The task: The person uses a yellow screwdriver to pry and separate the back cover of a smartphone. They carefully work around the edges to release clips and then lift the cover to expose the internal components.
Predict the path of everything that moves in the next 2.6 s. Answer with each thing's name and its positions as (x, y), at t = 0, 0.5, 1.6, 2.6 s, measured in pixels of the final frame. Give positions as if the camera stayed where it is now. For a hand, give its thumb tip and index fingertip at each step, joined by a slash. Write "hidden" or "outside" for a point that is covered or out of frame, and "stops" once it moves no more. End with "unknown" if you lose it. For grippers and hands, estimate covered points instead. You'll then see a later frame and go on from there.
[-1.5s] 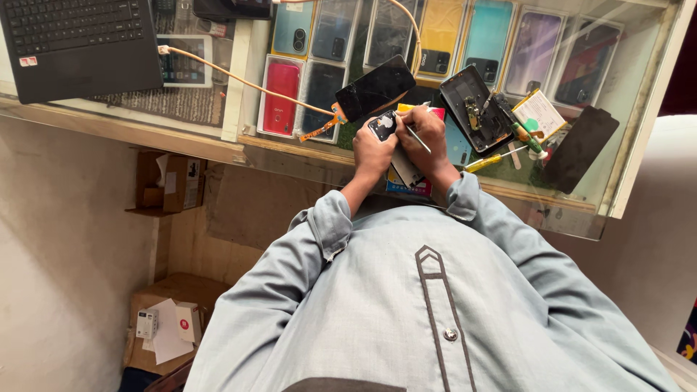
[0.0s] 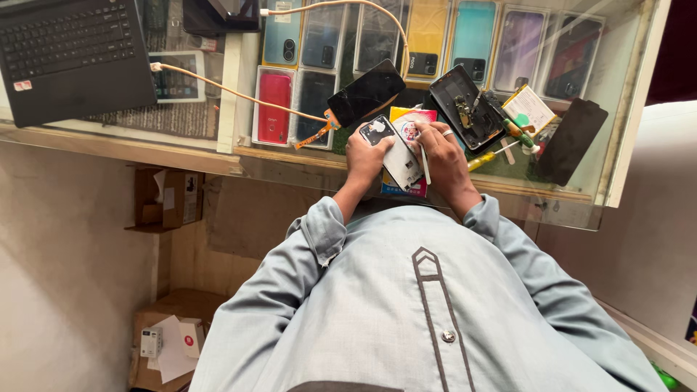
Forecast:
opened smartphone body with silver plate: (391, 151) (379, 156) (405, 173) (398, 318)
thin metal pry tool: (425, 161) (449, 120) (428, 126) (428, 126)
left hand: (391, 139)/(382, 131) (377, 140)/(372, 134) (409, 149)/(407, 143) (430, 318)/(438, 306)
right hand: (418, 142)/(418, 125) (439, 124)/(444, 130) (523, 157)/(530, 157) (464, 304)/(452, 309)

